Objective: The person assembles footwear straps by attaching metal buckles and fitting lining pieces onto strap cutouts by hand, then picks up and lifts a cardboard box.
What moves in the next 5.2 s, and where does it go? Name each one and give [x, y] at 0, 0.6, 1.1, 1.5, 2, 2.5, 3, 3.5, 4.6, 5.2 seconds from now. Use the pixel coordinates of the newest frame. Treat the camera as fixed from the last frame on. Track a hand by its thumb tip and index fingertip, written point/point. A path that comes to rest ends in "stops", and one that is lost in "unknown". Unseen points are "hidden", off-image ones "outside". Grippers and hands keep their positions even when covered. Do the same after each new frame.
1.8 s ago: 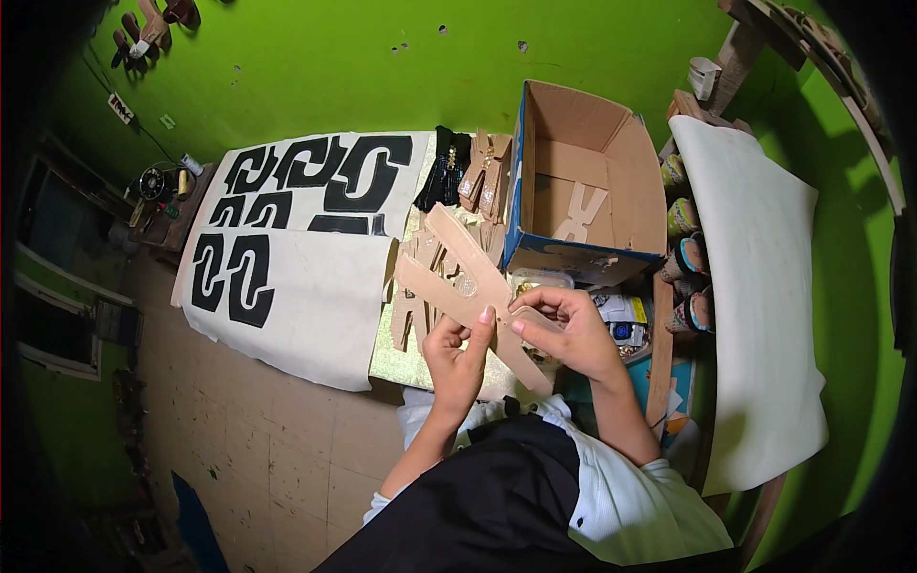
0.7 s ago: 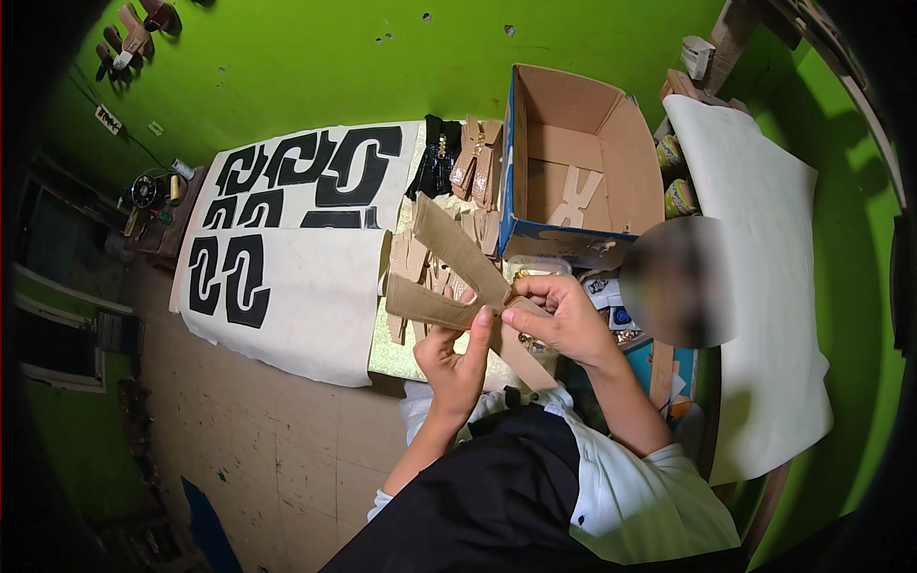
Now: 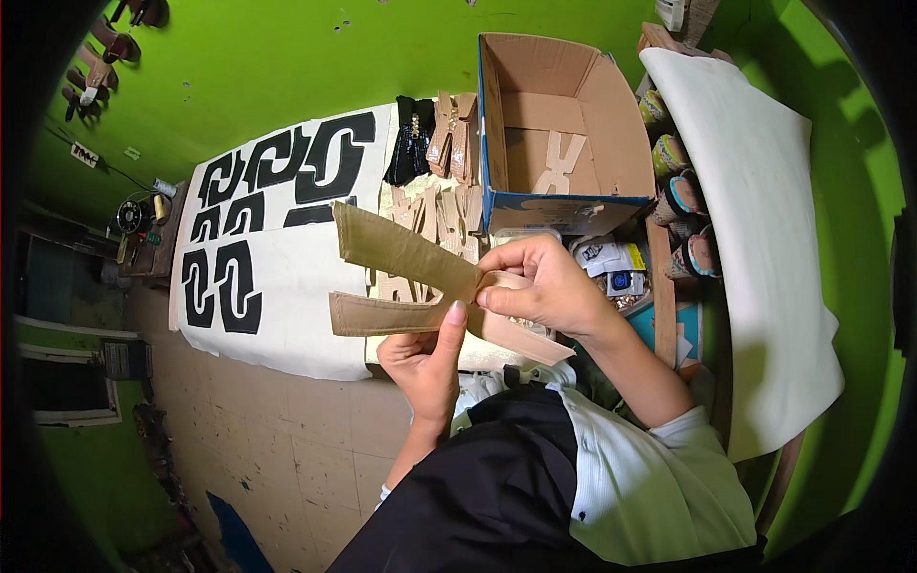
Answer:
beige H-shaped sandal strap: [466, 298] [450, 286] [475, 259] [464, 269] [459, 279] [485, 283] [496, 291] [475, 289] [479, 300] [482, 305]
small gold metal buckle: hidden [471, 241] [476, 285] [459, 296] [475, 290] [490, 309] [508, 310] [487, 321] [500, 319] [502, 326]
left hand: [457, 310]/[451, 299] [427, 274]/[406, 249] [466, 296]/[477, 279] [449, 297]/[446, 286] [458, 311]/[452, 294] [471, 324]/[467, 301] [491, 328]/[487, 300] [471, 309]/[472, 297] [472, 303]/[472, 301] [474, 324]/[472, 311]
right hand: [480, 300]/[467, 285] [506, 274]/[480, 237] [480, 265]/[478, 254] [479, 311]/[472, 266] [489, 289]/[486, 275] [497, 308]/[501, 286] [522, 308]/[522, 288] [503, 319]/[498, 300] [504, 330]/[499, 302] [510, 336]/[506, 308]

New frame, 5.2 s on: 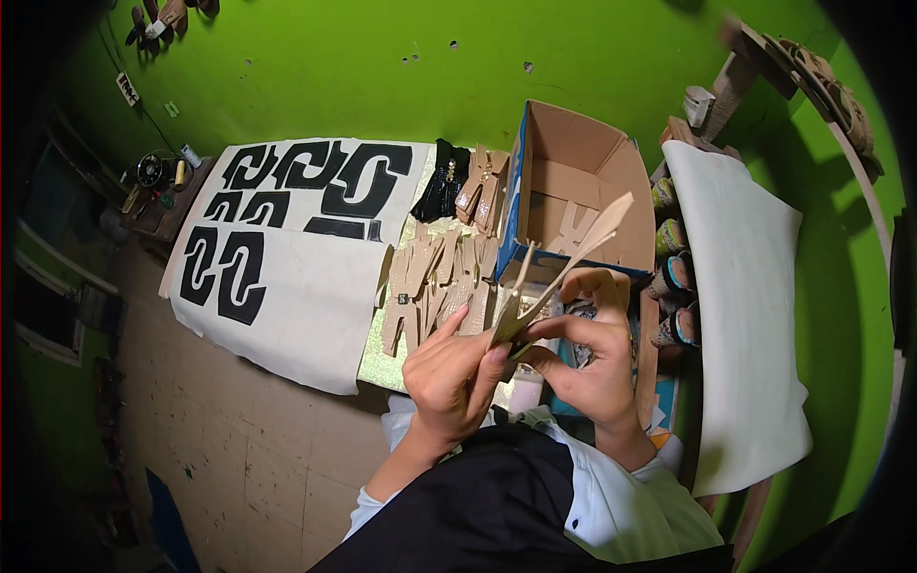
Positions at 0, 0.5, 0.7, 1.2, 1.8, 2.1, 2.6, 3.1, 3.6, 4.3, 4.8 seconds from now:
beige H-shaped sandal strap: [510, 328] [523, 318] [530, 329] [532, 327] [497, 331] [499, 333] [522, 342] [516, 352] [511, 358] [517, 358] [504, 330]
left hand: [503, 341]/[501, 331] [495, 344]/[498, 325] [480, 341]/[494, 329] [502, 355]/[494, 331] [481, 345]/[490, 318] [487, 338]/[502, 311] [496, 349]/[514, 325] [515, 394]/[510, 371] [504, 371]/[499, 351] [503, 377]/[499, 372] [500, 360]/[487, 336]
right hand: [526, 360]/[530, 334] [521, 354]/[527, 329] [512, 355]/[526, 328] [515, 355]/[525, 320] [515, 338]/[525, 325] [512, 330]/[526, 320] [516, 338]/[536, 322] [517, 371]/[528, 364] [517, 369]/[524, 359] [516, 381]/[523, 370] [520, 338]/[535, 317]

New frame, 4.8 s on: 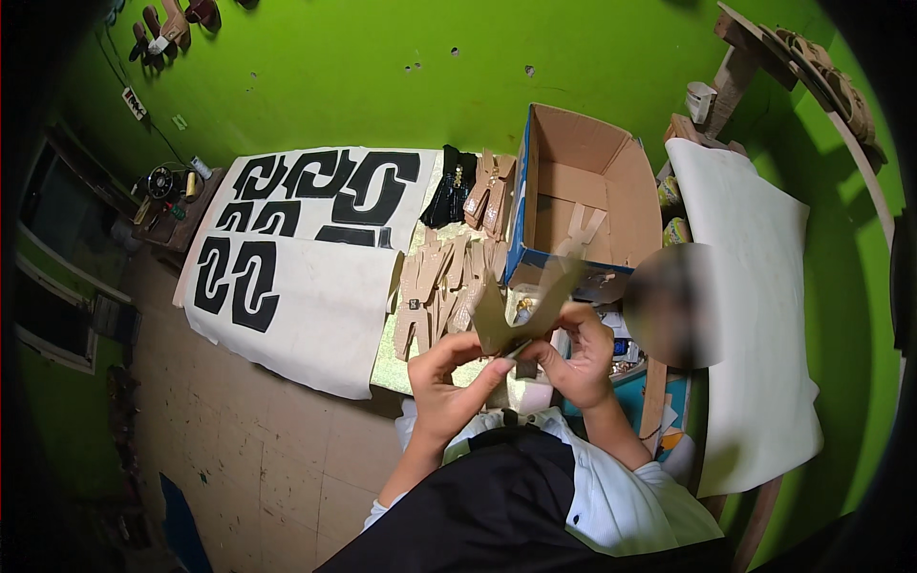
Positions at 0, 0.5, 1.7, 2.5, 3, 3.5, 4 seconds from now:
beige H-shaped sandal strap: [509, 332] [498, 310] [493, 309] [514, 305] [519, 318] [530, 328] [533, 328]
small gold metal buckle: [516, 351] [511, 332] [518, 329] hidden hidden hidden hidden
left hand: [506, 362]/[492, 338] [494, 339]/[485, 317] [489, 342]/[497, 329] [507, 341]/[497, 322] [519, 357]/[513, 345] [526, 364]/[527, 352] [530, 363]/[531, 351]
right hand: [524, 341]/[539, 319] [515, 341]/[527, 314] [527, 333]/[518, 309] [516, 336]/[521, 309] [526, 346]/[531, 324] [529, 358]/[535, 338] [538, 355]/[535, 335]

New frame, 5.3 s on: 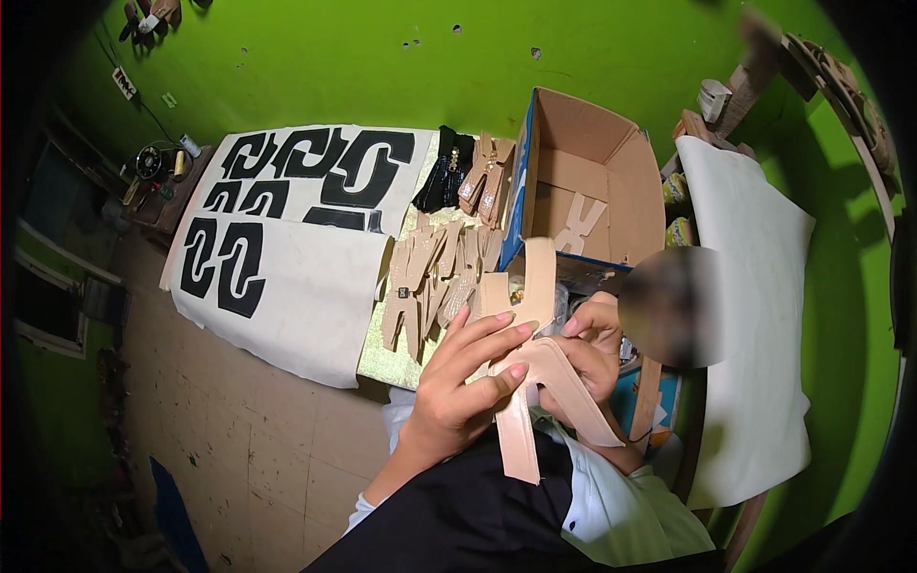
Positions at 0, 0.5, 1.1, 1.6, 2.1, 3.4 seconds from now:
beige H-shaped sandal strap: [534, 341] [530, 361] [502, 329] [507, 344] [511, 340] [494, 334]
small gold metal buckle: hidden hidden [515, 349] [517, 361] [511, 349] [495, 357]
left hand: [523, 378]/[526, 365] [524, 390]/[531, 375] [516, 369]/[492, 316] [506, 368]/[495, 332] [493, 353]/[495, 346] [472, 331]/[474, 351]
right hand: [522, 374]/[534, 344] [520, 375]/[532, 340] [509, 354]/[529, 327] [514, 365]/[518, 343] [509, 351]/[511, 332] [505, 355]/[509, 345]

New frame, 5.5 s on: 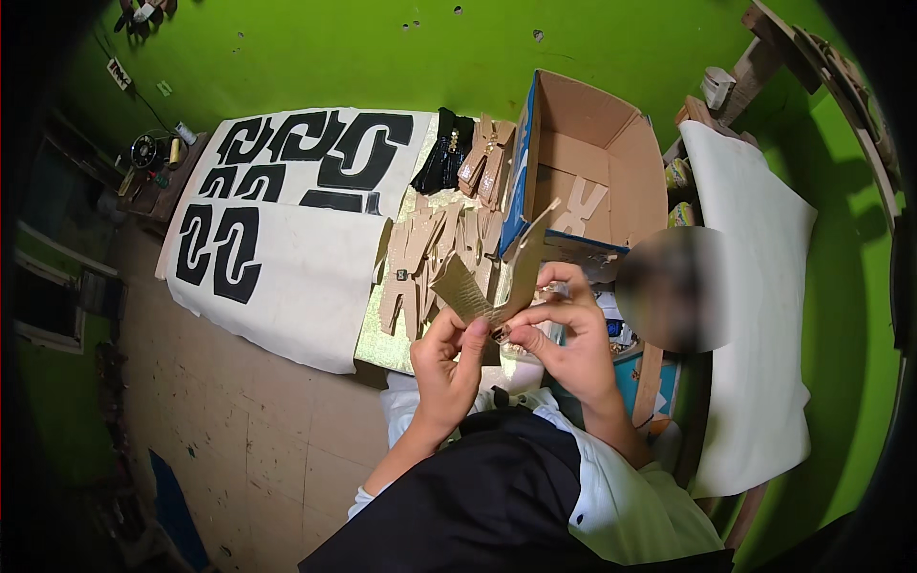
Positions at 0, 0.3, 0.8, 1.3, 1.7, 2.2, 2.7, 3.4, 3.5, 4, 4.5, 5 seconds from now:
beige H-shaped sandal strap: [494, 315] [500, 318] [502, 324] [515, 332] [522, 335] [522, 335] [521, 330] [525, 331] [528, 327] [508, 299] [527, 290] [535, 291]
small gold metal buckle: [500, 334] [508, 341] [518, 345] [521, 358] [535, 357] [539, 356] [530, 353] [529, 349] [527, 349] [512, 330] [528, 316] [513, 314]
left hand: [481, 318]/[485, 329] [471, 316]/[479, 329] [474, 320]/[487, 337] [495, 339]/[497, 337] [507, 338]/[508, 343] [512, 346]/[513, 346] [510, 340]/[514, 338] [515, 335]/[521, 323] [514, 335]/[518, 320] [494, 305]/[493, 298] [509, 304]/[506, 290] [520, 307]/[517, 293]
right hand: [508, 343]/[515, 326] [512, 345]/[521, 326] [517, 355]/[528, 330] [528, 360]/[533, 343] [528, 365]/[536, 343] [537, 366]/[541, 336] [532, 361]/[536, 336] [541, 352]/[544, 331] [540, 353]/[544, 331] [524, 331]/[530, 318] [544, 323]/[545, 313] [551, 324]/[547, 327]

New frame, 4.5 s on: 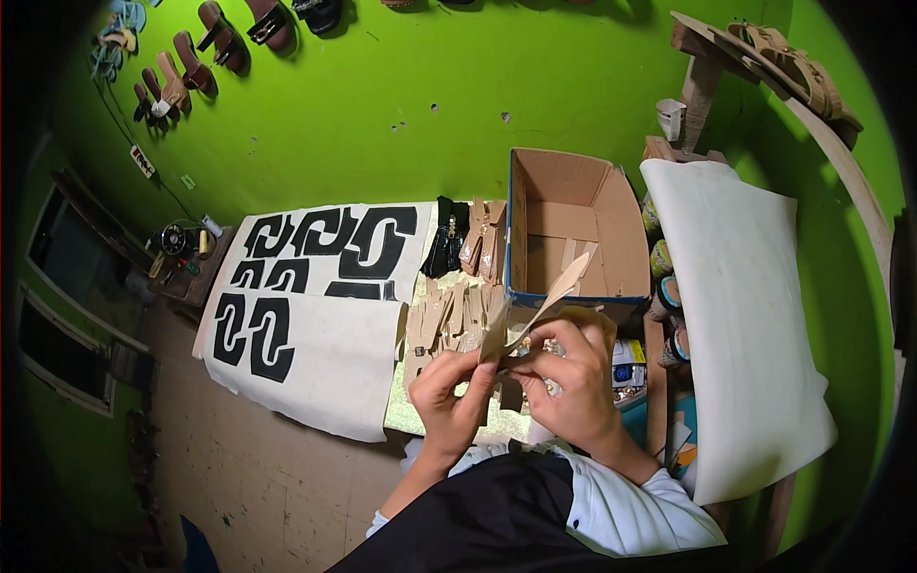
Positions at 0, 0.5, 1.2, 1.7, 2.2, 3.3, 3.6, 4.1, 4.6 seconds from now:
beige H-shaped sandal strap: [502, 350] [506, 345] [483, 351] [495, 346] [496, 346] [438, 357] [424, 346] [432, 345] [425, 352]
small gold metal buckle: [504, 370] [494, 370] [481, 371] [492, 363] [489, 357] [432, 365] [415, 353] [426, 349] hidden
left hand: [490, 363]/[486, 352] [501, 364]/[498, 354] [461, 354]/[463, 346] [471, 349]/[468, 341] [469, 345]/[471, 340] [422, 365]/[420, 354] [409, 352]/[407, 346] [424, 345]/[415, 340] [402, 357]/[398, 353]
right hand: [520, 374]/[517, 365] [528, 374]/[524, 376] [482, 381]/[485, 358] [491, 371]/[493, 351] [492, 361]/[514, 301] [532, 354]/[526, 346] [531, 372]/[525, 362] [537, 383]/[533, 374] [570, 377]/[567, 364]

